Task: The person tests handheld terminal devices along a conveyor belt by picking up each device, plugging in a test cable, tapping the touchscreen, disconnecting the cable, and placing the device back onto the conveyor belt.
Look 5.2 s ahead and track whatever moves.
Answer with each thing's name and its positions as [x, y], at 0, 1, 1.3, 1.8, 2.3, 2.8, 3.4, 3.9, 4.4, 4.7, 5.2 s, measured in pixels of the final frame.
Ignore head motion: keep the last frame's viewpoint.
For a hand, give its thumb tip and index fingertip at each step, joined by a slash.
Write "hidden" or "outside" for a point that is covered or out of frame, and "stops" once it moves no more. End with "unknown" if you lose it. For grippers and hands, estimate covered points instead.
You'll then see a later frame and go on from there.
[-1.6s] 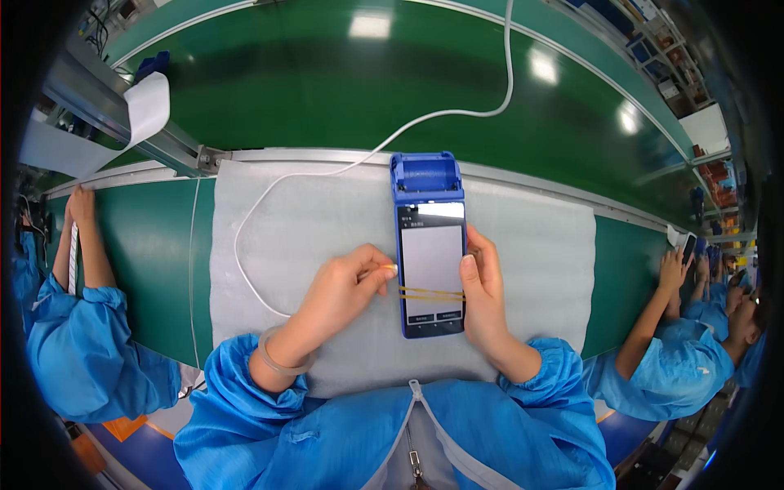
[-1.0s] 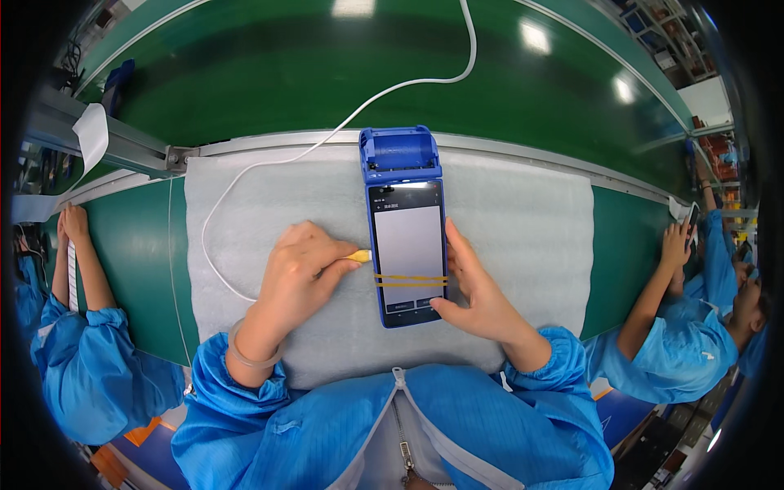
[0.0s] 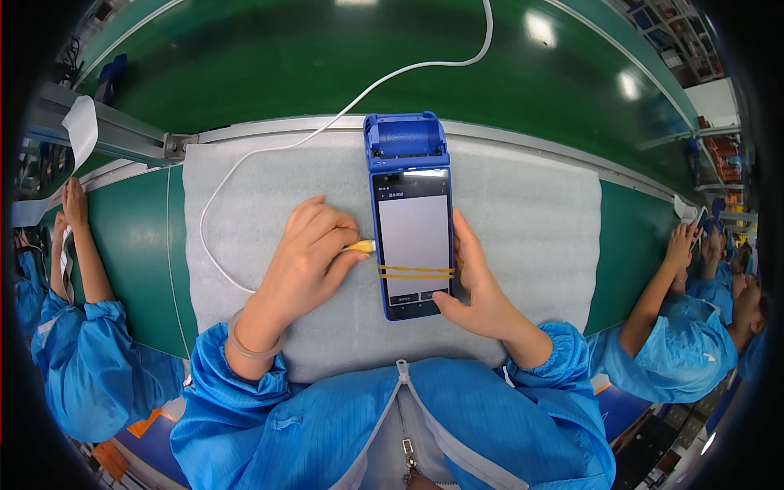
blue handheld terminal with rubber bands: [412, 217] [399, 215] [402, 216] [391, 226] [394, 219] [399, 213] [451, 126] [285, 29] outside stops
white test cable with yellow plug: [338, 118] [335, 119] [336, 119] [333, 120] [334, 120] [335, 116] [341, 116] [335, 72] [381, 64] [390, 44] [407, 65]
left hand: [361, 259]/[355, 244] [361, 257]/[356, 242] [361, 257]/[356, 242] [362, 258]/[356, 243] [363, 257]/[356, 242] [365, 252]/[365, 233] [371, 255]/[370, 235] [377, 256]/[378, 247] [354, 219]/[364, 220] [394, 179]/[407, 181] [386, 188]/[401, 194]
right hand: [441, 297]/[456, 210] [433, 298]/[456, 205] [418, 297]/[456, 208] [414, 310]/[464, 211] [410, 307]/[455, 216] [467, 211]/[440, 195] [504, 123]/[476, 113] [317, 10]/[302, 10] [412, 131]/[397, 127] [412, 159]/[402, 150] [403, 190]/[403, 194]

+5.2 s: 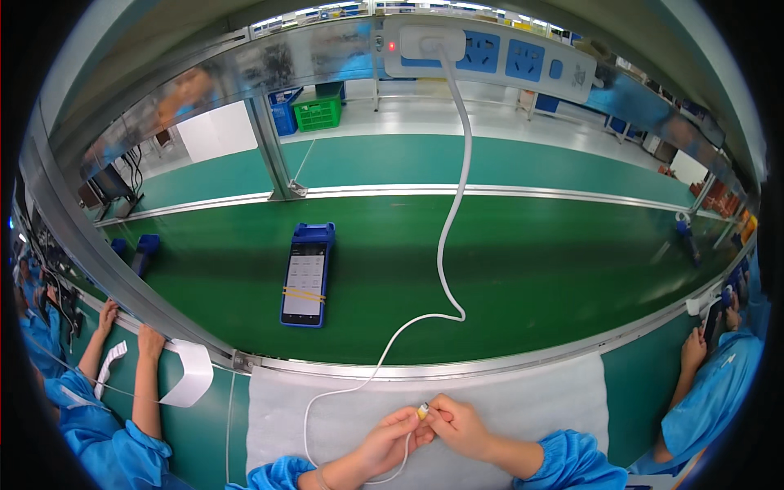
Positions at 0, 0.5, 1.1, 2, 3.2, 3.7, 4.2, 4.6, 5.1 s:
left hand: [415, 415]/[427, 419] [407, 412]/[429, 416] [396, 414]/[413, 421] [393, 415]/[410, 421] [417, 415]/[440, 436] stops
right hand: [429, 414]/[429, 416] [421, 414]/[424, 413] [417, 421]/[409, 420] [444, 421]/[443, 428] [436, 410]/[437, 436] [439, 410]/[424, 431] stops

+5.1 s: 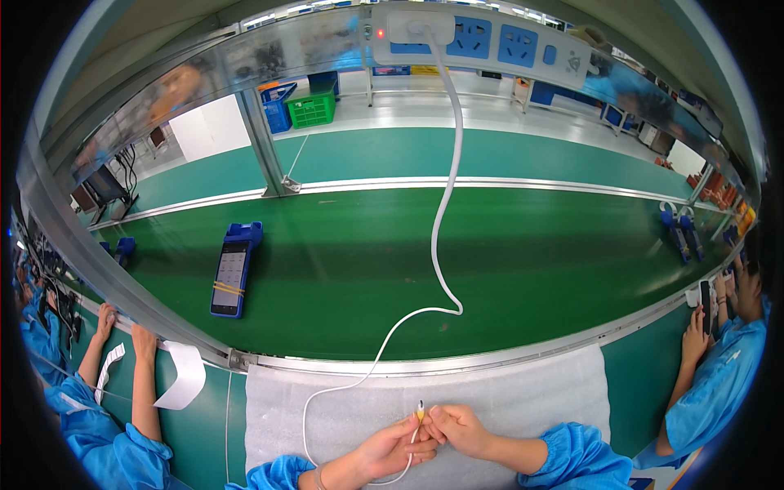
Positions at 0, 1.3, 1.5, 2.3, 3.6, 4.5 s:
right hand: [433, 408]/[422, 431] [435, 406]/[440, 435] [435, 406]/[440, 436] [436, 407]/[440, 436] [435, 407]/[441, 437] [430, 411]/[416, 429]

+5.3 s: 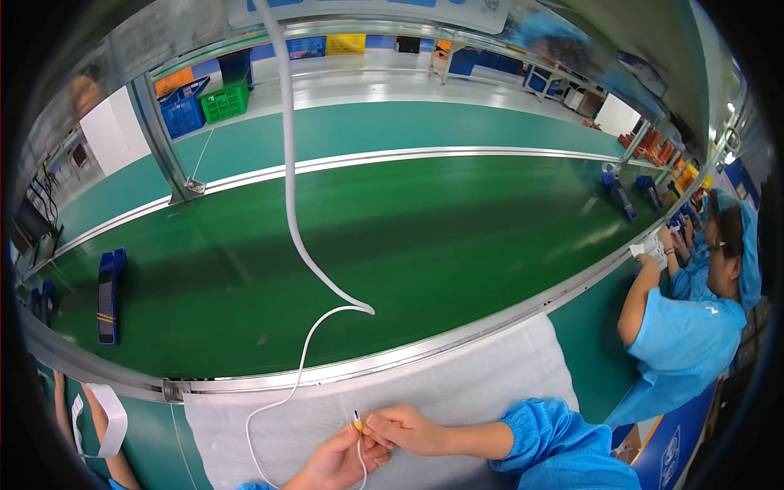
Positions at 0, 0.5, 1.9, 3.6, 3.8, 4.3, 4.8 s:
left hand: [352, 425]/[369, 431] [354, 420]/[370, 425] [361, 415]/[389, 431] stops
right hand: [371, 420]/[367, 440] [370, 419]/[364, 437] [379, 410]/[392, 437] stops

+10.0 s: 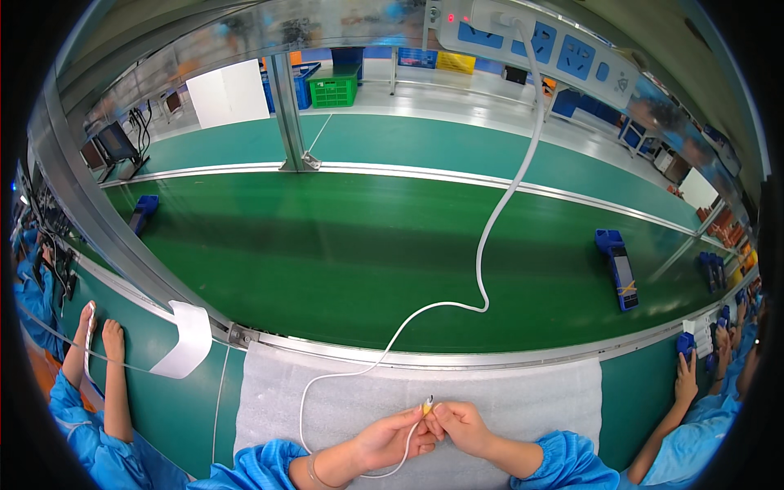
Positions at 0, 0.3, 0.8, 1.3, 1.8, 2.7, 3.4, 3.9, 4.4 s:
white test cable with yellow plug: [447, 304] [446, 304] [446, 304] [447, 303] [444, 304] [448, 303] [448, 303] [414, 311] [410, 315]
blue handheld terminal with rubber bands: [619, 268] [619, 268] [619, 268] [619, 268] [619, 268] [619, 268] [559, 306] [487, 424] [493, 430]
left hand: [420, 406]/[437, 423] [420, 406]/[436, 423] [418, 406]/[440, 424] [420, 406]/[437, 423] [419, 408]/[438, 428] [416, 405]/[428, 414] [425, 412]/[441, 421] [456, 433]/[460, 438] [457, 430]/[459, 435]
right hand: [437, 405]/[436, 432] [437, 405]/[436, 433] [438, 406]/[433, 431] [437, 405]/[432, 431] [438, 404]/[428, 428] [618, 260]/[623, 265] [581, 301]/[562, 300] [527, 401]/[507, 398] [539, 403]/[526, 389]

